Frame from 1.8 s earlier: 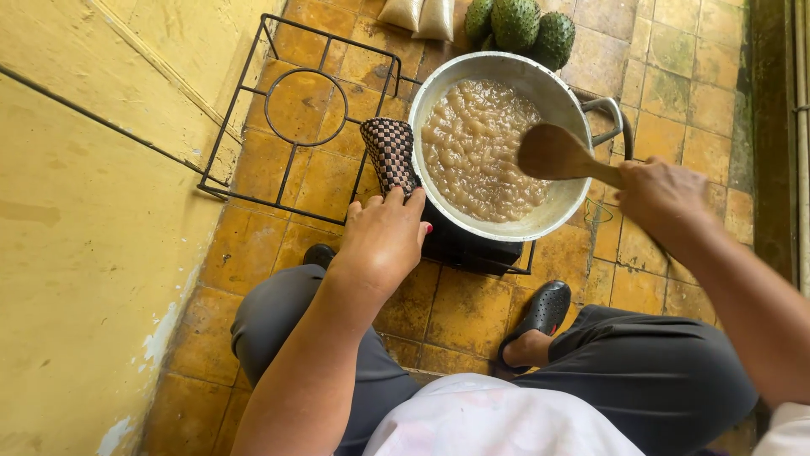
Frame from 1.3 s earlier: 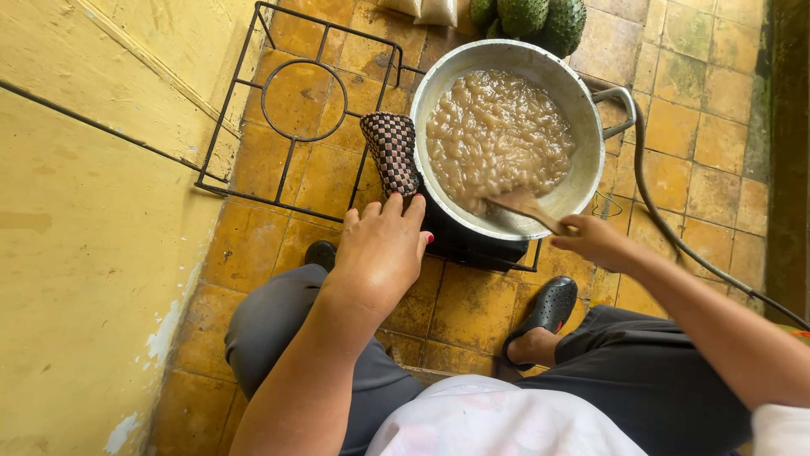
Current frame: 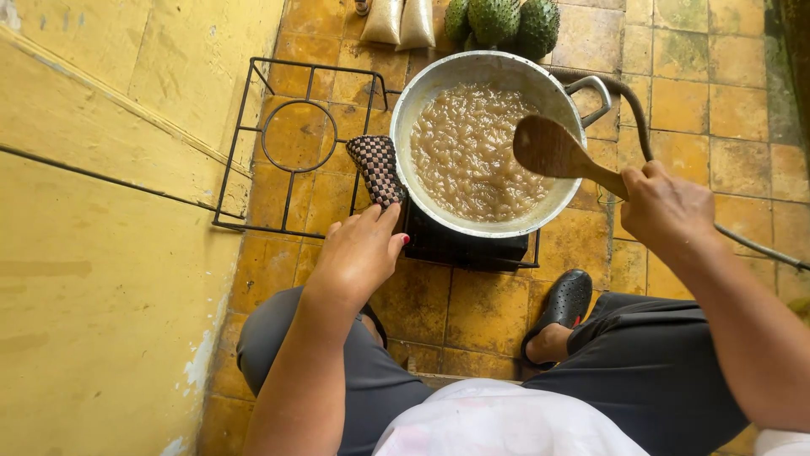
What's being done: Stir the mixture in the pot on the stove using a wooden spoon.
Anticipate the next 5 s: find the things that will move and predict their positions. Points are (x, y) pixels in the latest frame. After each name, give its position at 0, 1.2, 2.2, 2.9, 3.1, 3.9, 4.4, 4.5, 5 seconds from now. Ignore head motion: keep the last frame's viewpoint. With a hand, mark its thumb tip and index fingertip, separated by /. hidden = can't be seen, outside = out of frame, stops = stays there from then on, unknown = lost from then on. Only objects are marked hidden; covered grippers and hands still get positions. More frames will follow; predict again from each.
wooden spoon: (572, 157) (576, 126) (543, 173) (535, 191) (538, 188) (544, 187) stops
right hand: (629, 190)/(629, 186) (622, 181)/(629, 155) (602, 210)/(598, 185) (597, 222)/(602, 198) (600, 219)/(609, 198) (608, 216)/(617, 198) stops

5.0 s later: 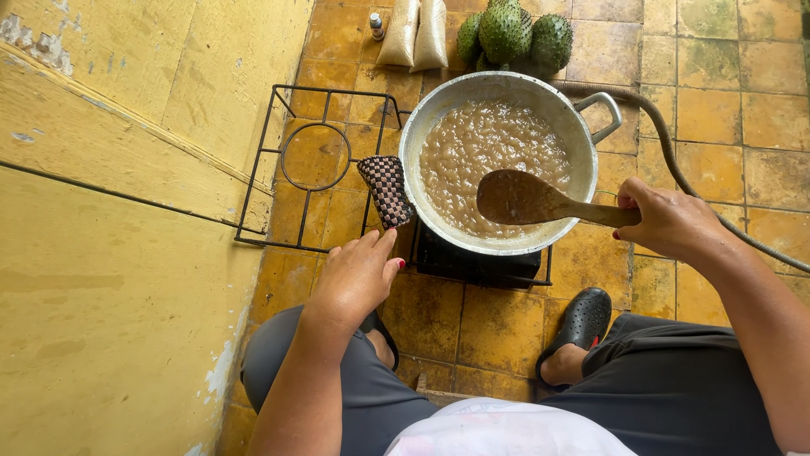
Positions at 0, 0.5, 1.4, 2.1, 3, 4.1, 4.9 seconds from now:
wooden spoon: (552, 204) (553, 205) (553, 206) (552, 207) (541, 165) (502, 166) (523, 174)
right hand: (618, 233)/(627, 214) (617, 233)/(627, 214) (617, 234)/(629, 215) (617, 233)/(626, 216) (577, 191)/(577, 181) (553, 184)/(546, 176) (552, 197)/(556, 193)

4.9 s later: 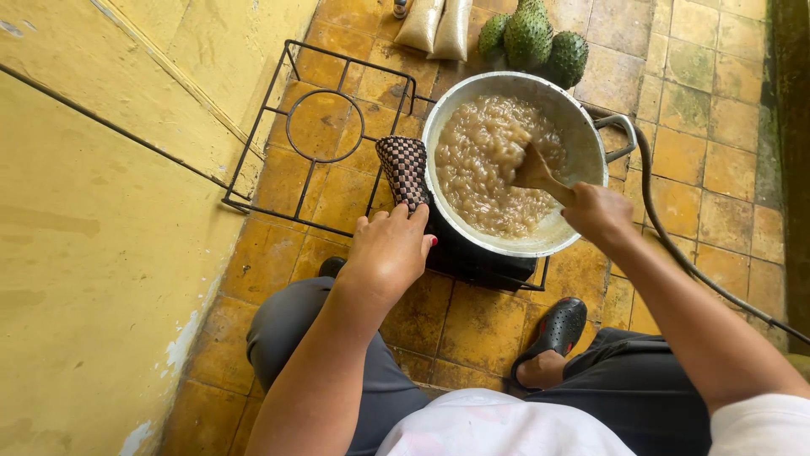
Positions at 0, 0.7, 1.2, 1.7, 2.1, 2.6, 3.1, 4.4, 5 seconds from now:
wooden spoon: (545, 180) (610, 206) (516, 190) (570, 156) (575, 201) (582, 171) (563, 157) (573, 202) (589, 163)
right hand: (571, 206)/(573, 203) (674, 245)/(666, 244) (527, 221)/(534, 221) (592, 199)/(589, 207) (629, 225)/(641, 232) (608, 200)/(617, 202) (616, 177)/(619, 173) (599, 238)/(608, 237) (636, 194)/(644, 196)

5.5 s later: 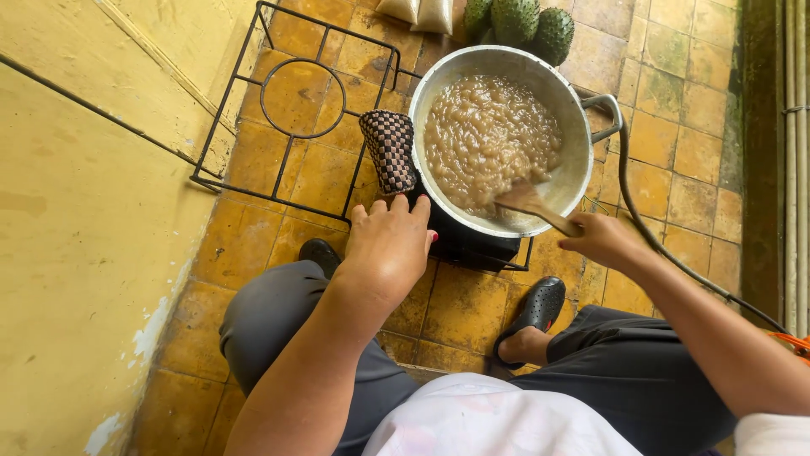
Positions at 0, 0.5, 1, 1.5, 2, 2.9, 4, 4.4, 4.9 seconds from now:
wooden spoon: (535, 208) (528, 143) (540, 174) (587, 156) (529, 141) (555, 149) (602, 174) (507, 195) (549, 127)
left hand: (430, 233)/(421, 202) (424, 226)/(415, 197) (422, 229)/(416, 200) (410, 238)/(403, 204) (415, 230)/(406, 197) (427, 227)/(420, 197) (425, 232)/(415, 201) (428, 230)/(419, 197) (429, 211)/(421, 182)
right hand: (560, 246)/(571, 239) (549, 169)/(542, 185) (583, 207)/(596, 210) (619, 189)/(625, 191) (585, 162)/(584, 153) (611, 191)/(609, 174) (652, 205)/(653, 215) (523, 225)/(532, 224) (572, 164)/(563, 183)

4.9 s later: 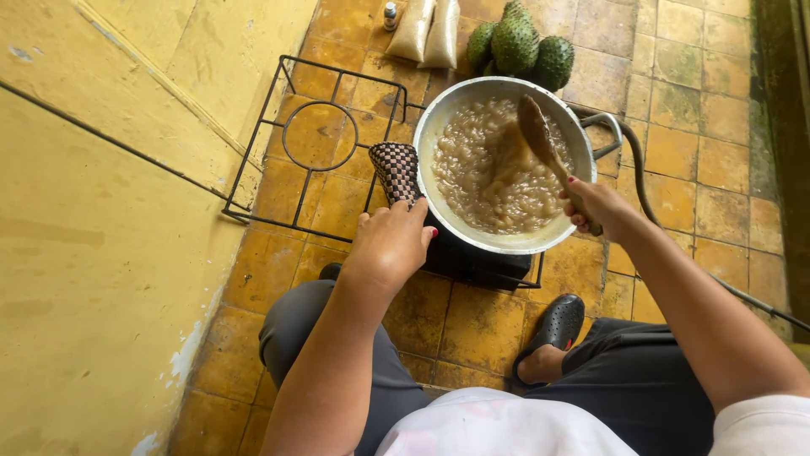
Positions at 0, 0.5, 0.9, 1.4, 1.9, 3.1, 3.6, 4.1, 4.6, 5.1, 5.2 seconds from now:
wooden spoon: (547, 148) (565, 200) (604, 237) (499, 231) (474, 143) (578, 226) (583, 228) (591, 200) (579, 163) (540, 113) (516, 115)
left hand: (430, 230)/(423, 204) (336, 202)/(328, 174) (315, 274)/(336, 271) (308, 259)/(311, 249) (414, 199)/(413, 175) (426, 200)/(423, 185) (423, 203)/(422, 188) (418, 210)/(417, 195) (382, 217)/(380, 203) stops
right hand: (571, 181)/(565, 199) (621, 219)/(633, 226) (661, 241)/(691, 240) (539, 263)/(538, 266) (480, 179)/(472, 192) (600, 230)/(613, 224) (595, 252)/(631, 228) (610, 232)/(631, 235) (618, 192)/(631, 188) (588, 136)/(587, 115) (570, 125)/(566, 116)

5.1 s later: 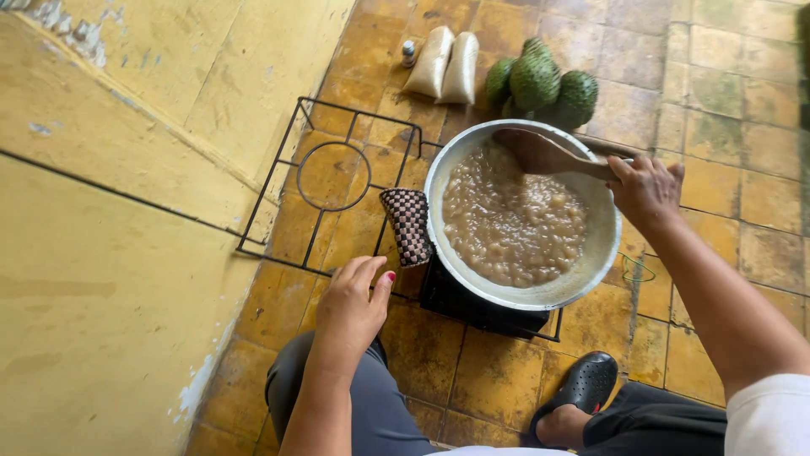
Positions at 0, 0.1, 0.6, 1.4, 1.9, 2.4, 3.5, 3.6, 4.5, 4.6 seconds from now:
wooden spoon: (557, 157) (531, 160) (601, 186) (580, 237) (634, 255) (586, 246) (502, 283) (493, 262) (468, 205) (507, 204)
left hand: (388, 277)/(383, 258) (387, 275)/(381, 259) (375, 282)/(367, 265) (364, 297)/(360, 284) (375, 300)/(370, 281) (382, 301)/(376, 281) (390, 295)/(386, 281) (392, 294)/(388, 280) (398, 291)/(393, 277) (399, 293)/(395, 279)
right hand: (609, 183)/(609, 161) (590, 172)/(585, 163) (664, 207)/(659, 208) (612, 265)/(620, 262) (691, 284)/(696, 304) (629, 277)/(658, 284) (538, 324)/(546, 323) (526, 299)/(531, 302) (480, 238)/(470, 252) (507, 234)/(494, 254)

